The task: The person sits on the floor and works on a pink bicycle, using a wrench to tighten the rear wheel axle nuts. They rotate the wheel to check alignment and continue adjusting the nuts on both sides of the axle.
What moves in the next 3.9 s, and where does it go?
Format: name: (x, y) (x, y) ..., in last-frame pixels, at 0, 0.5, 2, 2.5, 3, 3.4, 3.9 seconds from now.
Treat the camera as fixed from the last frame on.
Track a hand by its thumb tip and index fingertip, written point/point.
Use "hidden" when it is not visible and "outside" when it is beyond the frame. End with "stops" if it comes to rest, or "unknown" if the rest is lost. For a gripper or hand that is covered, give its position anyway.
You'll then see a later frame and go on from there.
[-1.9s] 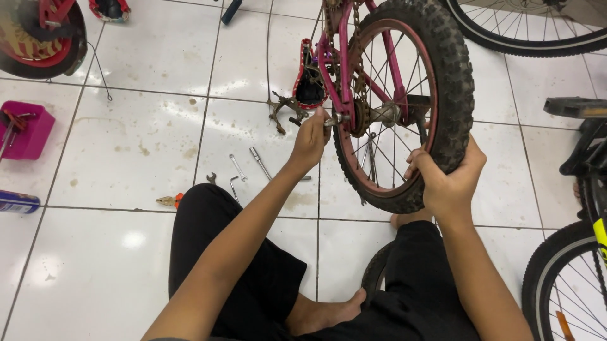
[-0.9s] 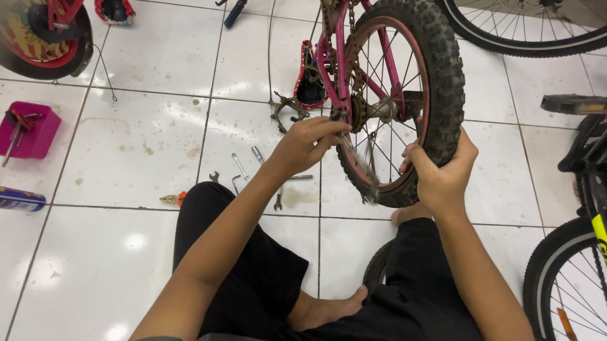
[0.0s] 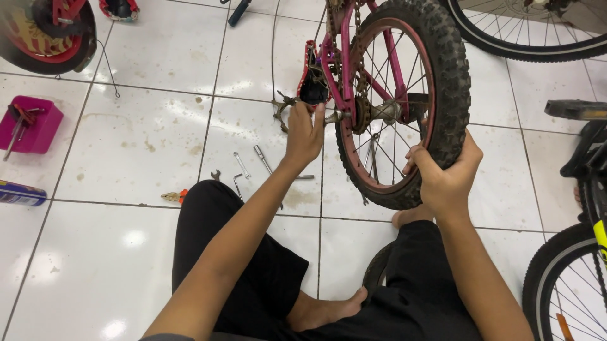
long offset ring wrench: (308, 113) (317, 129) (320, 74) (304, 121) (333, 171) (343, 175) (347, 67)
left hand: (319, 105)/(316, 115) (320, 126)/(329, 124) (333, 86)/(331, 106) (314, 118)/(316, 122) (339, 181)/(345, 158) (338, 184)/(352, 166) (348, 87)/(358, 87)

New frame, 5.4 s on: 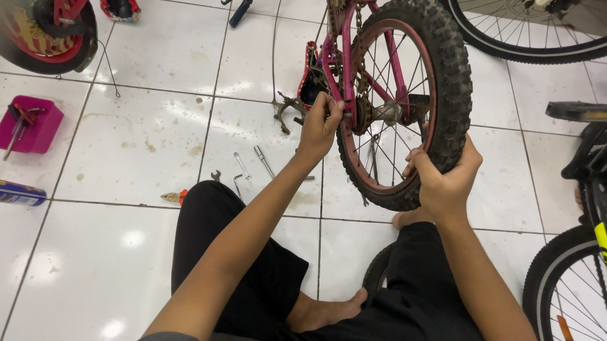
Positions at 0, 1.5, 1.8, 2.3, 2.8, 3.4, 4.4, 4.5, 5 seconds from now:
long offset ring wrench: (324, 102) (339, 62) (318, 88) (316, 117) (318, 122) (345, 174) (314, 113) (315, 129) (325, 165)
left hand: (341, 101)/(336, 111) (348, 74)/(348, 57) (327, 85)/(327, 107) (319, 97)/(331, 123) (321, 105)/(331, 136) (338, 162)/(352, 140) (324, 120)/(328, 112) (329, 132)/(330, 130) (332, 150)/(327, 127)

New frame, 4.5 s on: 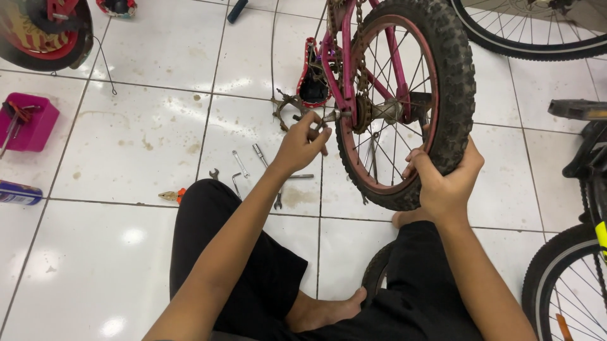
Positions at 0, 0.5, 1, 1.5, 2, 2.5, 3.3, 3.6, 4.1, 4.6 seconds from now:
long offset ring wrench: (313, 130) (323, 166) (355, 159) (321, 62) (313, 112) (325, 158) (314, 168) (292, 172) (300, 153) (316, 137)
left hand: (328, 133)/(328, 131) (330, 150)/(325, 127) (341, 151)/(352, 134) (331, 73)/(323, 95) (317, 90)/(326, 101) (333, 150)/(336, 132) (325, 170)/(327, 163) (300, 162)/(292, 162) (327, 135)/(318, 115) (342, 114)/(339, 105)

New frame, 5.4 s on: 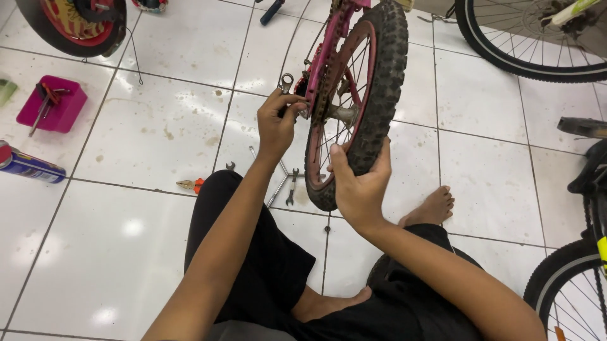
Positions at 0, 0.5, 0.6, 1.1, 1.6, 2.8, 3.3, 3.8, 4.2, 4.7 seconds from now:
pink children's bicycle: (351, 81) (329, 78) (335, 79) (357, 99) (344, 64) (291, 52) (262, 62) (286, 52) (265, 45) (247, 60)
long offset ring wrench: (280, 114) (264, 107) (261, 108) (317, 109) (282, 148) hidden hidden hidden hidden hidden
left hand: (306, 100)/(307, 101) (286, 97)/(288, 95) (277, 98)/(287, 98) (377, 114)/(355, 62) (307, 202)/(312, 132) (257, 190)/(267, 162) (231, 191)/(227, 178) (228, 197)/(237, 177) (206, 199)/(212, 183) (125, 191)/(120, 161)
right hand: (337, 148)/(349, 139) (307, 164)/(326, 139) (315, 169)/(332, 141) (354, 144)/(370, 105) (311, 126)/(322, 90) (248, 113)/(267, 79) (336, 30)/(338, 47) (324, 11)/(311, 15) (288, 18)/(289, 22) (281, 44)/(284, 42)

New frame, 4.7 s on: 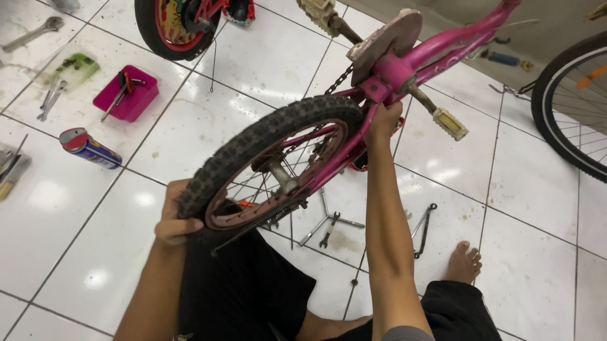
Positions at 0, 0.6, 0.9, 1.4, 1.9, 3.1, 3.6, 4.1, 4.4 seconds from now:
pink children's bicycle: (346, 114) (330, 119) (326, 119) (309, 127) (322, 124) (353, 118) (352, 119) (348, 115) (348, 115)
long offset ring wrench: hidden hidden hidden hidden hidden hidden (202, 123) (289, 151) (327, 167)
left hand: (207, 223)/(212, 194) (161, 223)/(166, 206) (160, 219)/(160, 202) (127, 209)/(139, 192) (158, 170)/(181, 158) (229, 141)/(250, 122) (207, 117)/(212, 107) (282, 129)/(292, 106) (275, 143)/(276, 125)
right hand: (372, 95)/(375, 94) (350, 116)/(361, 111) (352, 106)/(357, 108) (336, 117)/(339, 115) (349, 124)/(351, 124) (356, 114)/(372, 119) (364, 126)/(378, 123) (287, 161)/(287, 150) (327, 170)/(320, 165)

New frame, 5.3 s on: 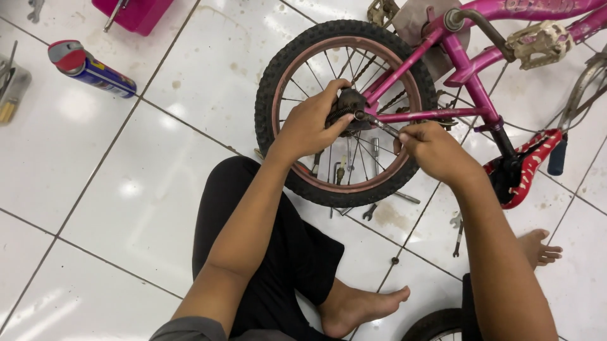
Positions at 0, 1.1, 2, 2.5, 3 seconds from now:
long offset ring wrench: (394, 133) (397, 137) (345, 160) (351, 157) (387, 138)
left hand: (350, 120)/(351, 86) (322, 118)/(322, 132) (320, 116)/(322, 127) (336, 129)/(329, 96) (320, 118)/(332, 94)
right hand: (406, 138)/(395, 147) (412, 146)/(411, 170) (345, 167)/(334, 190) (338, 185)/(359, 160) (402, 167)/(394, 139)

